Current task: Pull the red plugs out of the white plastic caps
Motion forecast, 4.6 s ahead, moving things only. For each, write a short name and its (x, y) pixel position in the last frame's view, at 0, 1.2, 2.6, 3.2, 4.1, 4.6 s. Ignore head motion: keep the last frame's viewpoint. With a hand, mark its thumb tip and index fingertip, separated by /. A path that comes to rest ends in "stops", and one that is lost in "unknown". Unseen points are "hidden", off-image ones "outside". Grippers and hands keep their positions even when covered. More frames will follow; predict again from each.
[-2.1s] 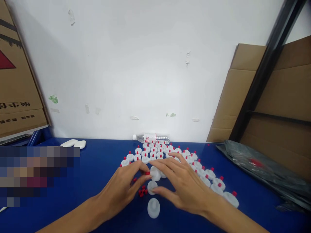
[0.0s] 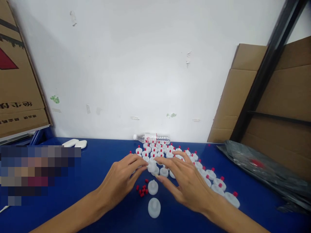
white plastic cap: (152, 166) (151, 168) hidden hidden (146, 168) (146, 168)
white plastic cap: hidden hidden (159, 180) (158, 181) (165, 166) (168, 159)
left hand: (144, 167)/(148, 167) (139, 170)/(151, 163) (149, 179)/(156, 175) (151, 172)/(143, 188) (147, 163)/(134, 177) (144, 180)/(146, 183)
right hand: (160, 177)/(155, 162) (162, 175)/(154, 173) (156, 187)/(152, 170) (156, 182)/(149, 171) (187, 148)/(175, 143) (165, 164)/(163, 155)

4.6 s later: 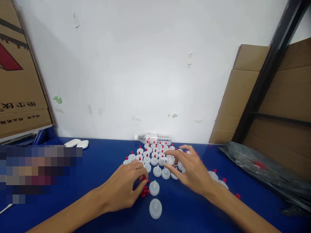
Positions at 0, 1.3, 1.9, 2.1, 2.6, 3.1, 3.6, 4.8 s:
white plastic cap: (170, 160) (135, 173) stops
white plastic cap: hidden hidden (159, 184) (158, 182) (166, 167) (172, 155) (165, 171) (127, 172)
left hand: (145, 181)/(147, 184) (128, 158)/(122, 166) (151, 184)/(151, 185) (149, 179)/(148, 185) (143, 181)/(148, 189) (141, 167)/(136, 179) (147, 179)/(152, 174) (126, 151)/(123, 156)
right hand: (167, 165)/(165, 155) (165, 174)/(157, 171) (152, 194)/(150, 173) (154, 185)/(152, 178) (156, 180)/(153, 174) (173, 156)/(169, 152) (162, 173)/(157, 163) (166, 177)/(159, 174)

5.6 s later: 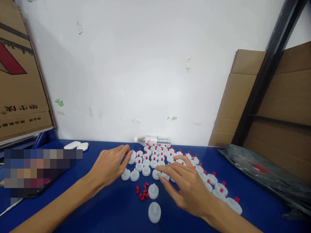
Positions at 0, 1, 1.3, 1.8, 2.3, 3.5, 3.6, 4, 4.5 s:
white plastic cap: hidden (166, 174) (159, 179) hidden hidden (124, 167) stops
white plastic cap: hidden hidden hidden hidden hidden (157, 185) (157, 185) (171, 159) (165, 172)
left hand: (130, 153)/(126, 158) (143, 189)/(144, 191) (150, 187)/(154, 179) (130, 156)/(130, 160) (129, 156)/(136, 152) (145, 180)/(145, 191) (148, 180)/(145, 193) (145, 177)/(137, 190) (142, 185)/(135, 192)
right hand: (162, 177)/(155, 170) (163, 171)/(161, 168) (156, 189)/(152, 169) (157, 188)/(153, 169) (161, 183)/(152, 173) (152, 191)/(152, 183) (151, 190)/(151, 181) (170, 162)/(167, 158) (163, 174)/(161, 167)

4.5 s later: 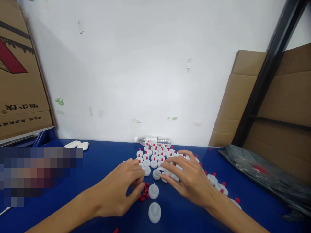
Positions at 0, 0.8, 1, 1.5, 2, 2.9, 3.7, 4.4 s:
white plastic cap: (165, 172) (165, 174) (165, 175) (165, 174) (150, 166) (133, 166) hidden hidden
white plastic cap: hidden hidden hidden hidden hidden hidden (155, 173) (161, 177)
small red plug: hidden (122, 193) (129, 192) (135, 194) (135, 194) (135, 194) hidden hidden
left hand: (142, 186)/(136, 192) (121, 195)/(107, 191) (130, 195)/(117, 192) (145, 172)/(137, 180) (144, 166)/(147, 166) (135, 160)/(140, 157) (146, 175)/(150, 175) (144, 182)/(145, 193)
right hand: (163, 175)/(161, 167) (161, 179)/(160, 172) (161, 178)/(160, 172) (160, 181)/(158, 166) (159, 187)/(157, 165) (166, 171)/(161, 164) (156, 187)/(153, 167) (160, 183)/(155, 181)

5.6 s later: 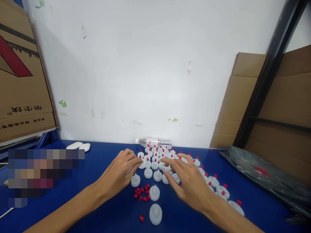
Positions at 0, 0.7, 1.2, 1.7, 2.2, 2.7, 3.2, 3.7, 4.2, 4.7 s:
left hand: (140, 163)/(145, 164) (142, 171)/(145, 173) (143, 170)/(147, 173) (150, 188)/(151, 187) (147, 181)/(143, 193) (144, 198)/(145, 203) (145, 184)/(144, 193) (146, 181)/(144, 192) (148, 185)/(146, 189) (147, 181)/(147, 192)
right hand: (167, 172)/(160, 163) (171, 163)/(169, 162) (171, 165)/(173, 170) (158, 196)/(157, 196) (165, 181)/(161, 184) (162, 185)/(163, 189) (170, 168)/(169, 160) (171, 165)/(168, 159) (156, 223)/(148, 191) (153, 215)/(147, 190)

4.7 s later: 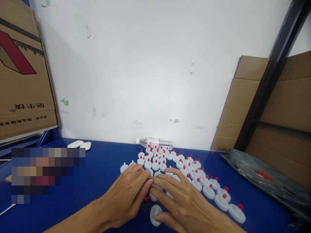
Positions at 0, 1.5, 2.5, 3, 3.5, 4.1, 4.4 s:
white plastic cap: hidden (167, 177) (162, 189) (162, 189) (162, 189) (162, 189) hidden
white plastic cap: hidden hidden hidden hidden hidden (172, 175) (168, 204)
left hand: (149, 182)/(148, 192) (144, 195)/(145, 198) (145, 189)/(146, 196) (147, 186)/(147, 195) (146, 180)/(148, 188) (150, 184)/(156, 177) (159, 209)/(158, 209)
right hand: (155, 216)/(149, 190) (167, 178)/(158, 172) (176, 162)/(174, 164) (184, 165)/(186, 171) (178, 157)/(180, 160) (167, 178)/(167, 171) (155, 219)/(162, 199)

